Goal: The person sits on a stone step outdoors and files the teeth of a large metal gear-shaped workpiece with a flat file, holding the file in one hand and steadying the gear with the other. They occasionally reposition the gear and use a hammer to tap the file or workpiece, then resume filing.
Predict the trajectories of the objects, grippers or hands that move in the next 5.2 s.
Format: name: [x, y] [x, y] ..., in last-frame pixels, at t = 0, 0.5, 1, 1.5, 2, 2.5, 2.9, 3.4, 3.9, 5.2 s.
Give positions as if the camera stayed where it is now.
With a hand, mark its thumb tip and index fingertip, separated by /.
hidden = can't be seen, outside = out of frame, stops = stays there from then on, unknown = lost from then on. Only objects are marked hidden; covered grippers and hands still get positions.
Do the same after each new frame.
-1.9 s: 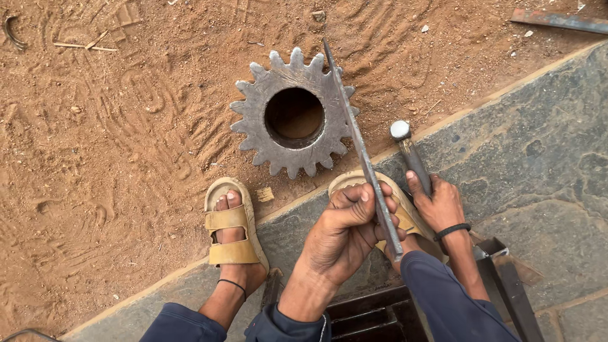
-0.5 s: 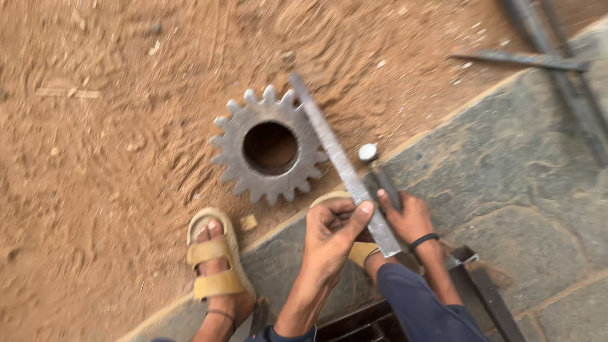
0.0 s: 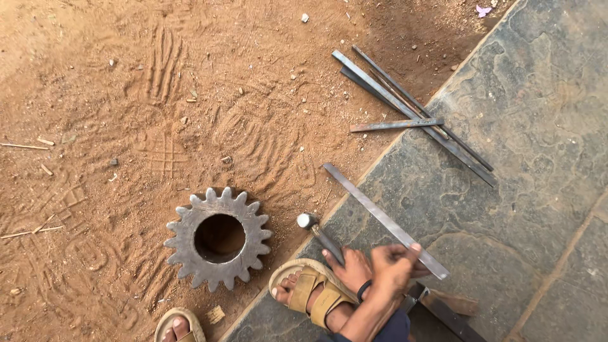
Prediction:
short bluish metal bar with rusty end: [397, 124] [397, 124] [402, 126] [368, 143] [256, 220] [268, 221] [268, 218] [246, 232] [244, 234] [251, 221]
hammer with dark handle: [324, 240] [321, 240] [311, 226] [323, 242] [324, 231] [331, 234] [336, 237] [331, 230] [335, 227] [286, 245]
left hand: [415, 244]/[418, 253] [449, 229]/[417, 225] [377, 121]/[380, 109] [347, 155]/[347, 150] [265, 239]/[268, 235] [270, 236]/[272, 227] [263, 230]/[270, 224] [243, 277]/[234, 283] [233, 284]/[234, 289] [239, 275]/[253, 286]
right hand: [320, 250]/[337, 256] [316, 238]/[331, 242] [359, 93]/[360, 82] [320, 250]/[337, 255] [326, 245]/[338, 250] [334, 249]/[350, 254] [336, 252]/[354, 259] [334, 246]/[350, 252] [336, 244]/[353, 250] [283, 270]/[290, 260]

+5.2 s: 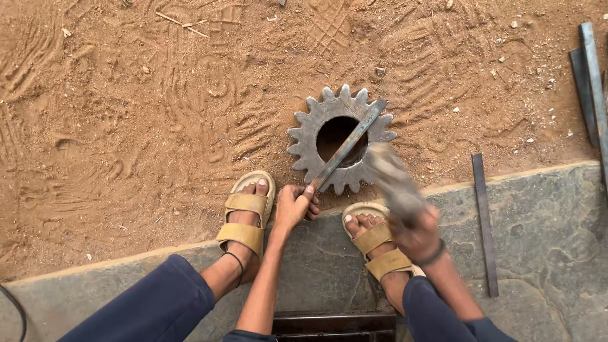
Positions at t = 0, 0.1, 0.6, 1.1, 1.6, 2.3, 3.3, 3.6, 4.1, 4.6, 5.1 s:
short bluish metal bar with rusty end: [346, 147] [349, 146] [346, 142] [340, 140] [331, 137] [334, 153] [349, 139] [348, 134] [350, 130] [331, 154] [335, 158]
hammer with dark handle: [399, 195] [371, 177] [371, 179] [370, 183] [374, 172] [391, 176] [394, 178] stops
left hand: [312, 185]/[315, 201] [311, 186]/[313, 201] [314, 186]/[313, 204] [314, 189]/[313, 207] [315, 191]/[313, 209] [330, 211]/[331, 216] [353, 184]/[367, 186] [350, 173]/[366, 176] [353, 164]/[368, 165] [323, 215]/[316, 218] [326, 201]/[334, 212]
right hand: [383, 214]/[389, 209] [367, 194]/[376, 196] [367, 199]/[369, 200] [367, 204]/[374, 207] [371, 196]/[375, 205] [386, 195]/[393, 208] [387, 195]/[395, 210] [387, 194]/[395, 210] [388, 195]/[395, 210] [387, 193]/[394, 206] [391, 193]/[396, 212]

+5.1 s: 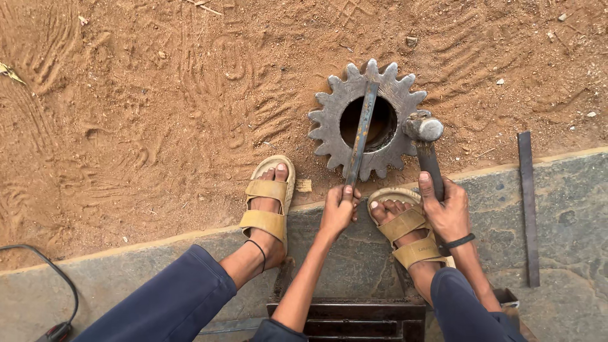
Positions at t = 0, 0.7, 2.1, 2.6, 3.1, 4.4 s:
short bluish metal bar with rusty end: [360, 139] [370, 122] [350, 119] [364, 140] [365, 132] [357, 138]
hammer with dark handle: [427, 156] [418, 156] [443, 188] [433, 162] stops
left hand: [351, 184]/[359, 195] [357, 169]/[362, 190] [360, 173]/[359, 177] [373, 197]/[382, 208] [370, 177]/[386, 190] [367, 200]/[366, 206]
right hand: [421, 176]/[426, 196] [410, 174]/[420, 188] [431, 213]/[437, 219] [426, 179]/[434, 189] [422, 179]/[433, 192] [423, 181]/[435, 194]

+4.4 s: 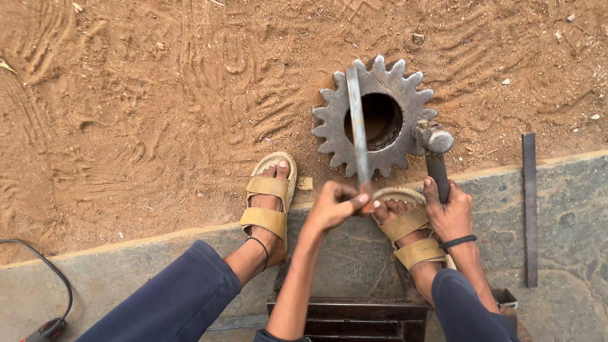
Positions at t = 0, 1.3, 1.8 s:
short bluish metal bar with rusty end: [359, 136] [343, 35] [327, 48]
hammer with dark handle: [436, 164] [428, 151] [423, 158]
left hand: [368, 199]/[367, 205] [380, 71]/[390, 90] [307, 71]/[296, 61]
right hand: [425, 180]/[435, 194] [419, 166]/[426, 176] [416, 171]/[423, 182]

